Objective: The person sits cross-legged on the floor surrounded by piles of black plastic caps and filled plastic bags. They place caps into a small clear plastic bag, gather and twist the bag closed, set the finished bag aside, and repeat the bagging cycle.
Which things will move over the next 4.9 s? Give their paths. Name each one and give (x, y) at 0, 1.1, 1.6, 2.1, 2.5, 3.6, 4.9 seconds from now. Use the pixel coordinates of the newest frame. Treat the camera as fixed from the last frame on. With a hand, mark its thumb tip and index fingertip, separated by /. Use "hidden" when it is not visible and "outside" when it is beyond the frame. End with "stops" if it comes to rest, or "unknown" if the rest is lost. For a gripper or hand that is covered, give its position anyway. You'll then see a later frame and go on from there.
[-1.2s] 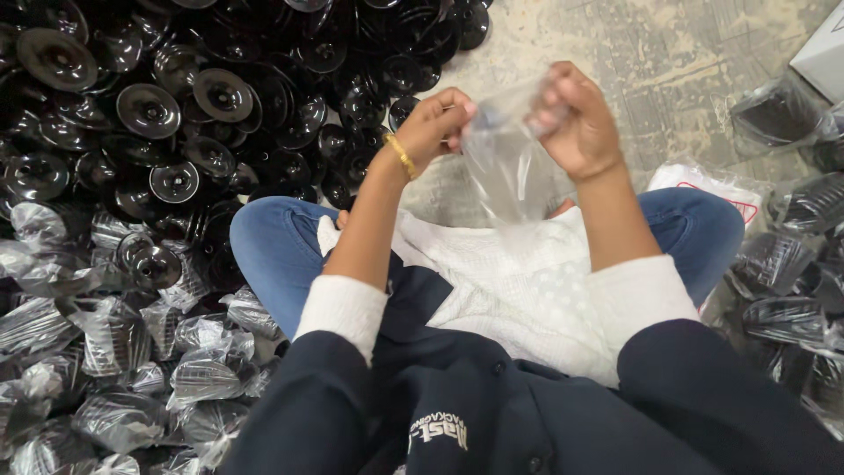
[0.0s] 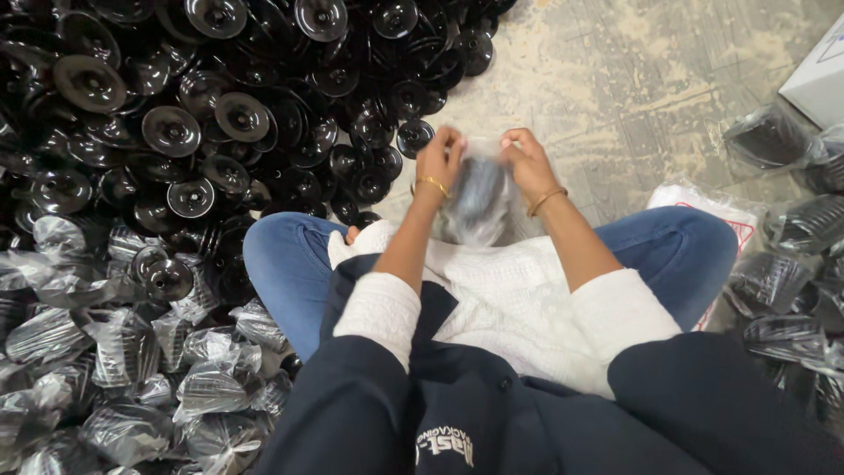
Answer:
clear plastic bag of black caps: (479, 191) (456, 157) (462, 173) (460, 199) (461, 190) (469, 207) (471, 218)
left hand: (461, 134)/(458, 135) (440, 145)/(443, 140) (441, 142)/(445, 139) (462, 166)/(463, 160) (465, 158)/(461, 152) (475, 179)/(482, 157) (476, 185)/(474, 179)
right hand: (497, 141)/(495, 140) (490, 156)/(488, 148) (481, 173)/(480, 175) (487, 161)/(482, 163) (489, 166)/(479, 157) (483, 178)/(479, 179) (494, 177)/(483, 187)

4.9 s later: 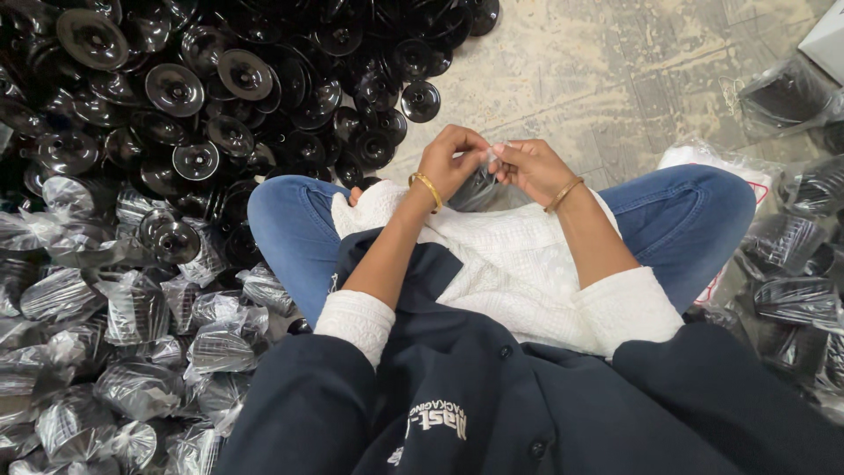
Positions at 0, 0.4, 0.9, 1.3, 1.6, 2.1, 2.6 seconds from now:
clear plastic bag of black caps: (476, 189) (479, 176) (475, 166) (483, 175) (488, 179) (482, 181) (482, 183)
left hand: (482, 154)/(480, 148) (480, 163)/(489, 135) (478, 157)/(475, 129) (482, 158)/(479, 132) (482, 149)/(488, 129) (482, 147)/(483, 141) (479, 150)/(479, 143)
right hand: (500, 147)/(489, 157) (502, 148)/(492, 149) (489, 156)/(489, 142) (491, 150)/(492, 138) (498, 142)/(500, 135) (497, 145)/(500, 133) (494, 150)/(504, 124)

